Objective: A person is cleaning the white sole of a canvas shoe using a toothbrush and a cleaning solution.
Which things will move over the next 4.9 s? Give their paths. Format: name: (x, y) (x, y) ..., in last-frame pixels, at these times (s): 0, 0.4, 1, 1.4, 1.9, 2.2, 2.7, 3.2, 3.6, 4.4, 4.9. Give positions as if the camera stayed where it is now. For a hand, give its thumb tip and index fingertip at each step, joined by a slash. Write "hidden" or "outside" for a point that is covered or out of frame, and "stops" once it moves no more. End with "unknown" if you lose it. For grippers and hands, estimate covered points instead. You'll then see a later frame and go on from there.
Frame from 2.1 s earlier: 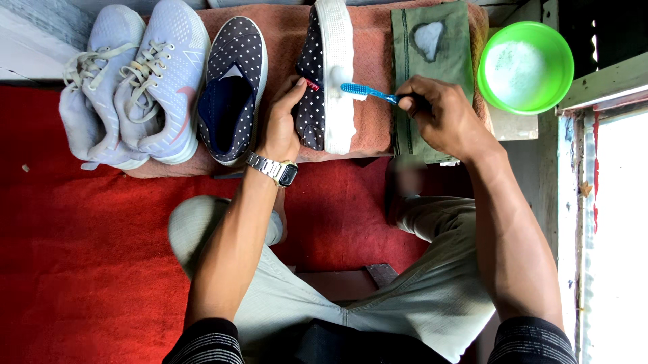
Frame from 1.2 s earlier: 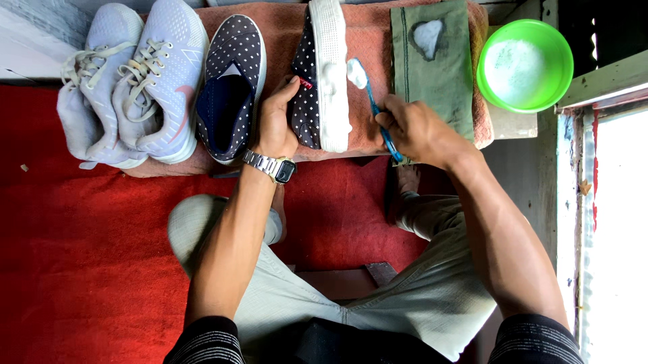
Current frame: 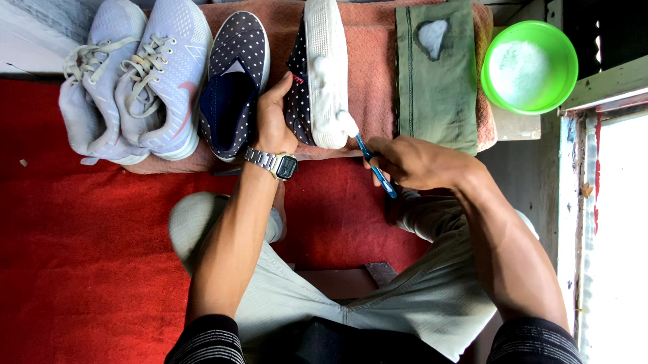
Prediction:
blue toothbrush: (369, 157) (377, 156) (359, 135) (361, 133) (364, 121) (372, 102) (380, 78) (370, 79) (379, 60) (381, 39) (371, 46)
left hand: (296, 67)/(301, 68) (299, 67)/(303, 69) (302, 67)/(305, 68) (306, 66)/(309, 65) (308, 71)/(308, 72) (307, 74)/(307, 79) stops
right hand: (373, 158)/(369, 167) (381, 160)/(373, 169) (357, 138)/(349, 144) (361, 136)/(353, 147) (366, 125)/(358, 135) (374, 106)/(364, 113) (383, 79)/(375, 95) (369, 80)/(364, 96) (381, 58)/(372, 73) (384, 36)/(373, 55) (376, 43)/(365, 60)

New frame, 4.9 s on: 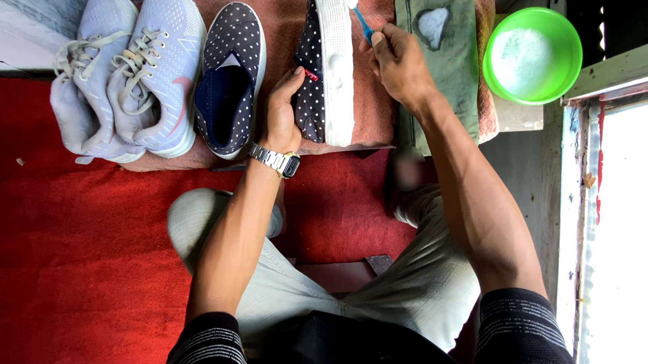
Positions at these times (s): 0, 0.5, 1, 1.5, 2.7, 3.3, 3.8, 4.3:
navy polka-dot canvas shoe: (327, 69) (328, 69) (327, 69) (326, 69) (353, 85) (339, 84) stops
blue toothbrush: (370, 36) (375, 33) (367, 60) (366, 90) (438, 58) (426, 76) (403, 89) (397, 82)
left hand: (304, 70)/(308, 69) (304, 69)/(311, 68) (303, 71)/(307, 71) (303, 70)/(306, 71) (333, 65)/(325, 76) (304, 73)/(307, 83) (301, 81)/(304, 89) (301, 82)/(303, 91)
right hand: (375, 33)/(363, 51) (380, 35)/(369, 51) (365, 65)/(364, 78) (367, 99)/(371, 112) (435, 71)/(444, 83) (426, 87)/(435, 89) (406, 97)/(416, 95) (404, 88)/(416, 91)

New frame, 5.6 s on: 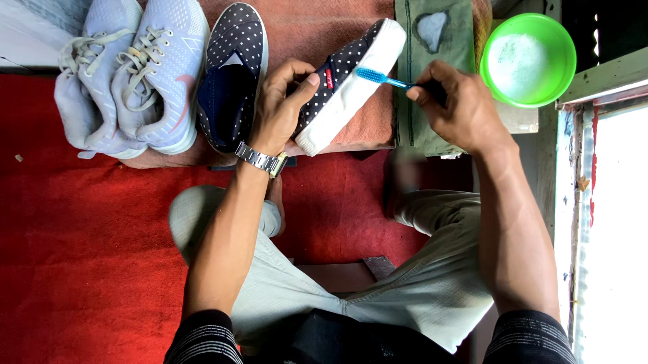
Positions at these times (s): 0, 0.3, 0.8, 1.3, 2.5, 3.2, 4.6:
blue toothbrush: (403, 86) (402, 90) (399, 90) (399, 87) (393, 90) (404, 80) (380, 106)
left hand: (314, 78)/(316, 81) (325, 68)/(331, 82) (341, 66)/(340, 82) (331, 66)/(330, 85) (311, 74)/(315, 84) stops
right hand: (411, 91)/(423, 92) (410, 95)/(421, 96) (408, 95)/(418, 97) (407, 93)/(417, 95) (403, 105)/(408, 94) (412, 92)/(418, 86) (393, 118)/(395, 112)

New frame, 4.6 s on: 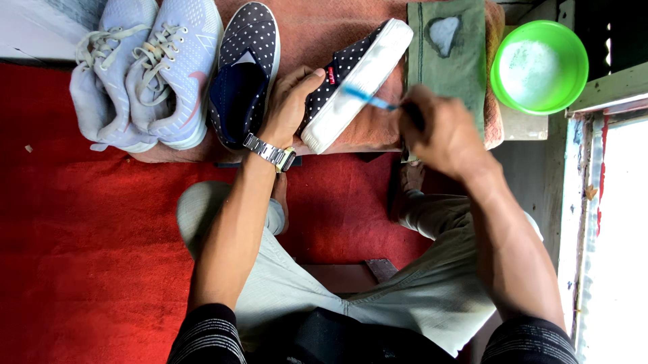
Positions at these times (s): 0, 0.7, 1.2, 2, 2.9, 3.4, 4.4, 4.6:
navy polka-dot canvas shoe: (352, 85) (355, 74) stops
blue toothbrush: (389, 106) (396, 104) (376, 119) (372, 124) (391, 107) (370, 128) (377, 120) (358, 139)
right hand: (401, 119)/(404, 113) (401, 113)/(411, 114) (385, 127)/(402, 129) (386, 135)/(394, 133) (399, 116)/(408, 114) (393, 141)/(391, 136) (389, 132)/(401, 124) (372, 148)/(381, 142)

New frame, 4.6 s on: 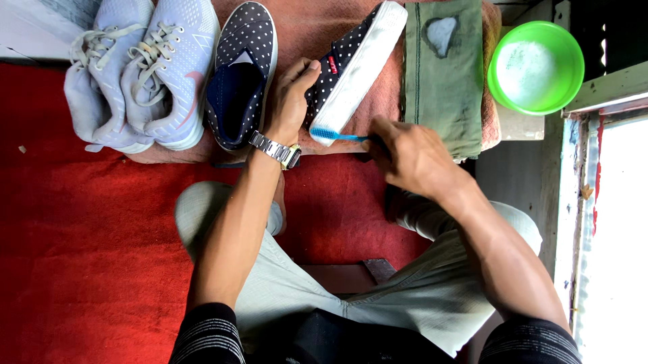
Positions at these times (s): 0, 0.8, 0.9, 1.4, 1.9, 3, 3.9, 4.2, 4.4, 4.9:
blue toothbrush: (357, 139) (354, 147) (357, 141) (381, 116) (367, 131) (379, 120) (397, 97) (377, 113) (406, 89) (407, 88)
right hand: (371, 148)/(380, 141) (363, 157)/(379, 153) (371, 152)/(380, 148) (391, 128)/(403, 130) (381, 141)/(386, 142) (391, 129)/(399, 133) (409, 108)/(411, 106) (390, 124)/(399, 121) (414, 99)/(426, 102) (416, 97)/(426, 101)

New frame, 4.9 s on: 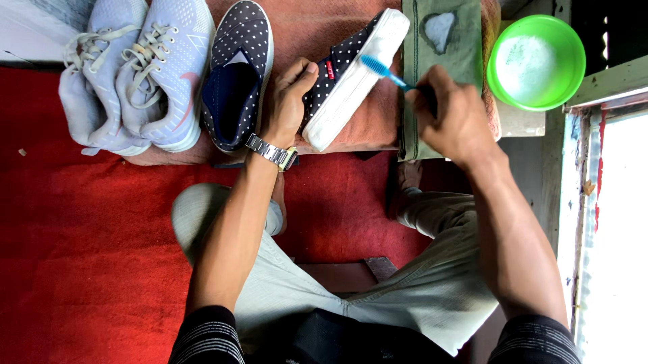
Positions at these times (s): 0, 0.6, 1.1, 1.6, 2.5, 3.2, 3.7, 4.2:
navy polka-dot canvas shoe: (350, 78) (350, 85) (343, 92) stops
blue toothbrush: (404, 86) (385, 106) (396, 90) (402, 85) (417, 82) (416, 76) (420, 67) (420, 74)
left hand: (314, 67)/(306, 89) (310, 69)/(308, 88) (305, 76)/(296, 96) stops
right hand: (413, 95)/(423, 99) (395, 115)/(400, 117) (407, 101)/(415, 103) (412, 95)/(420, 100) (425, 94)/(426, 90) (426, 86)/(431, 90) (426, 75)/(436, 85) (425, 80)/(436, 89)

